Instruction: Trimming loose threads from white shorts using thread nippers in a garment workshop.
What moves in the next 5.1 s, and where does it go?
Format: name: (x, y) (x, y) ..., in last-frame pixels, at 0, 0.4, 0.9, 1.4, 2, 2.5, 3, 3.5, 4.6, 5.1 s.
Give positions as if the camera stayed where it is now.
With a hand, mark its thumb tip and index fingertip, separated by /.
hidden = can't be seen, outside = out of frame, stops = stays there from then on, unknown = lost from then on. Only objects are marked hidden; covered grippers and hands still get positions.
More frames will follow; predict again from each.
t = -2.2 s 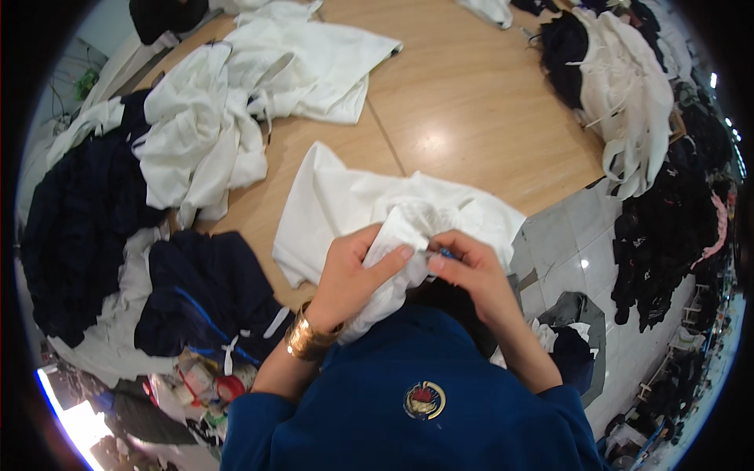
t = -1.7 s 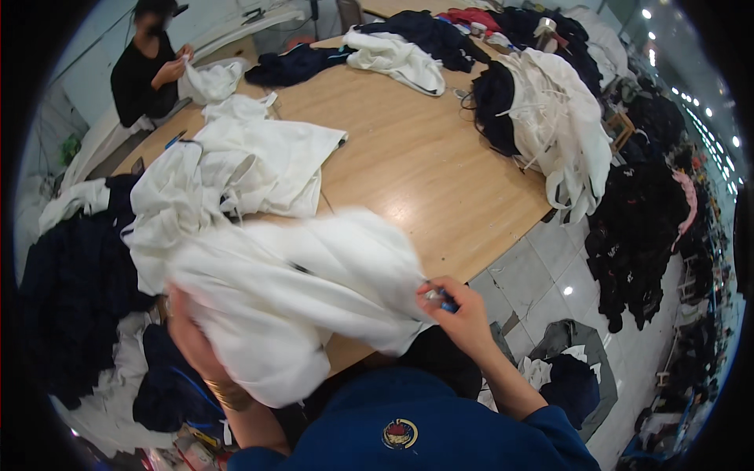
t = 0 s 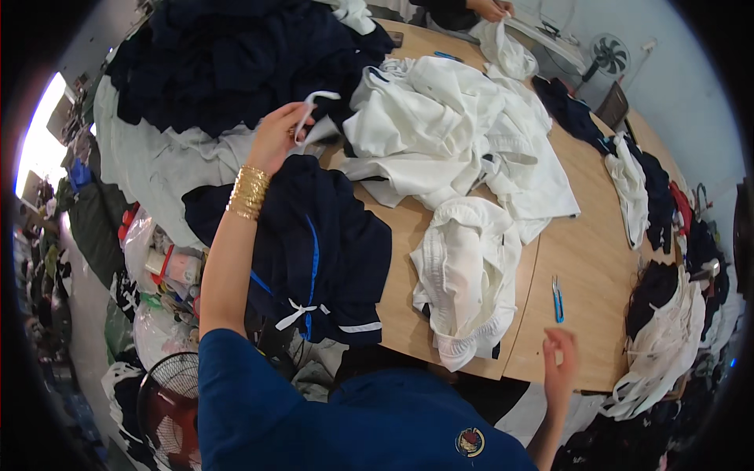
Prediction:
white shorts: (469, 280) (469, 280) (471, 278) (515, 317) (521, 336) (504, 331) (526, 357) (527, 349) (519, 338) (517, 353)
white drawstring strip: (309, 108) (508, 294) (552, 348) (562, 341) (577, 331) (584, 338) (591, 346) (598, 353) (580, 316) (569, 356)
left hand: (298, 110)/(305, 110) (495, 292)/(492, 294) (482, 331)/(478, 322) (512, 362)/(550, 314) (527, 354)/(540, 334) (532, 310)/(524, 302) (536, 356)/(538, 348) (540, 360)/(547, 347) (529, 311)/(536, 297) (536, 352)/(551, 315)
right hand: (545, 344)/(548, 333) (519, 307)/(523, 279) (520, 350)/(523, 333) (528, 357)/(540, 345) (551, 348)/(554, 337) (517, 345)/(534, 326) (568, 347)/(559, 344) (563, 361)/(584, 344) (525, 373)/(545, 360) (542, 356)/(552, 339)

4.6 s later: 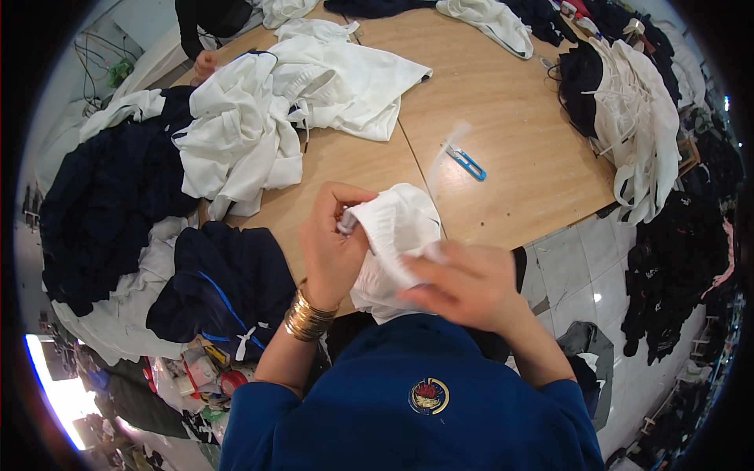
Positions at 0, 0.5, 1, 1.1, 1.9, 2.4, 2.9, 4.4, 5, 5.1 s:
white shorts: (395, 245) (401, 261) (390, 257) (390, 259) (389, 252) (389, 267) (392, 265) (397, 276) stops
white drawstring strip: (438, 177) (467, 226) (465, 235) (459, 242) (482, 239) (464, 235) (449, 233) (437, 233) (422, 223) (420, 223)
left hand: (378, 214)/(368, 197) (404, 252)/(393, 203) (439, 273)/(437, 225) (434, 269)/(435, 232) (435, 266)/(435, 238) (414, 249)/(427, 242) (428, 224)/(440, 220) (434, 245)/(420, 243) (420, 229)/(407, 234) (421, 229)/(410, 235)
right hand: (420, 278)/(425, 253) (424, 249)/(427, 222) (421, 258)/(422, 231) (419, 262)/(420, 238) (430, 259)/(435, 239) (436, 267)/(430, 258) (449, 243)/(449, 232) (451, 274)/(446, 267) stops

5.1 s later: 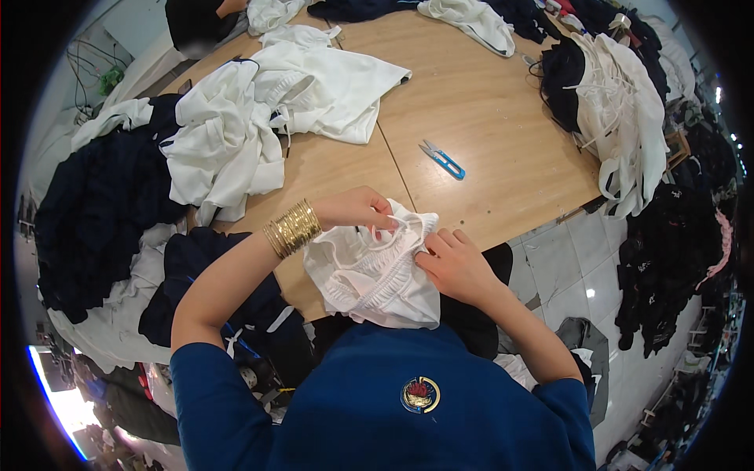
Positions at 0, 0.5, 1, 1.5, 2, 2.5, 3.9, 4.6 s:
white shorts: (375, 271) (375, 268) (378, 266) (384, 264) (379, 264) (370, 253) stops
white drawstring strip: (397, 220) (399, 226) (406, 227) (409, 257) (409, 250) (413, 267) (405, 262) (403, 271)
left hand: (397, 226)/(387, 233) (401, 237)/(397, 242) (404, 258)/(392, 254) (383, 218)/(377, 205) (405, 249)/(396, 239) (412, 265)/(413, 267) (398, 271)/(394, 269) (397, 276)/(398, 271)
right hand: (431, 267)/(428, 262) (430, 275)/(427, 272) (420, 273)/(424, 269) (415, 269)/(413, 265) (413, 271)/(415, 266) (428, 271)/(431, 267) (410, 275)/(413, 271) (410, 277)/(412, 266)

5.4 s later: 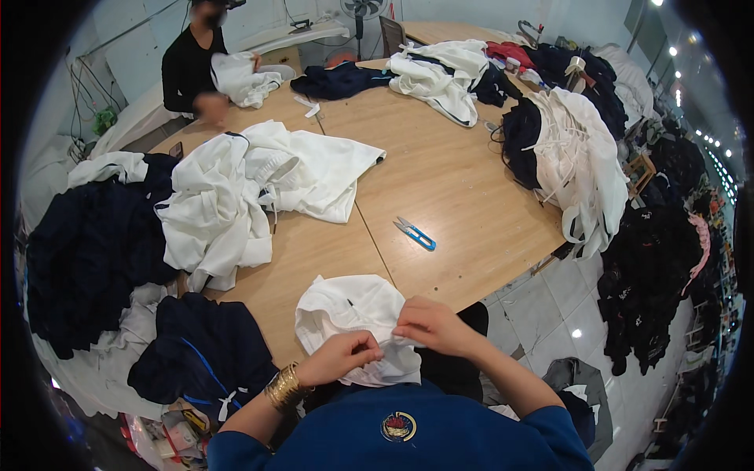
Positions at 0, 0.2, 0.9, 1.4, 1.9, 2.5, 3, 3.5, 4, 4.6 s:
white shorts: (357, 326) (360, 329) (358, 329) (365, 328) (364, 329) (362, 328) (362, 330) (365, 337) stops
white drawstring strip: (390, 340) (390, 340) (440, 320) (424, 289) (430, 273) (399, 313) (395, 319) (391, 325) (413, 310) (411, 320)
left hand: (378, 353)/(374, 355) (377, 347)/(373, 345) (407, 342)/(389, 312) (401, 327)/(401, 309) (400, 337)/(405, 314) (400, 319)/(394, 303) (407, 340)/(410, 325) (397, 302)/(401, 300) (407, 306)/(414, 300) (406, 314)/(408, 312)
right hand: (396, 338)/(404, 333) (394, 337)/(401, 338) (429, 321)/(436, 312) (413, 295)/(408, 287) (436, 257)/(415, 287) (411, 341)/(395, 333) (416, 335)/(415, 328) (406, 336)/(414, 329) stops

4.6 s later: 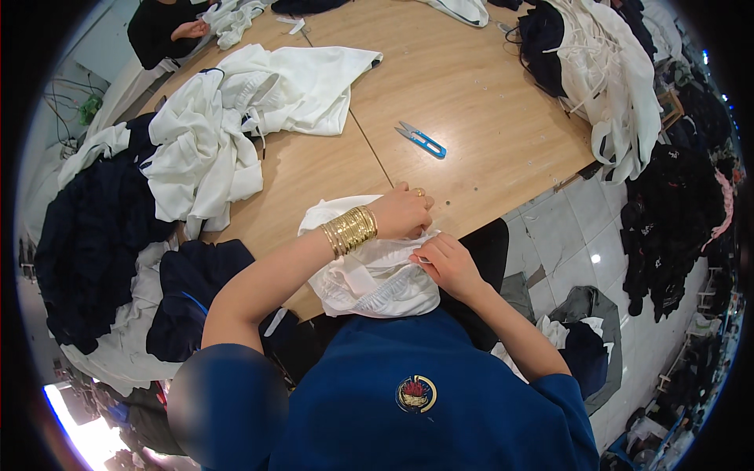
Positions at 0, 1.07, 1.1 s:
white drawstring strip: (421, 239) (413, 265) (413, 265)
left hand: (416, 231)/(417, 230) (416, 277)/(418, 273) (417, 276)/(418, 272)
right hand: (414, 259)/(422, 255) (407, 257)/(409, 259) (406, 259)/(408, 260)

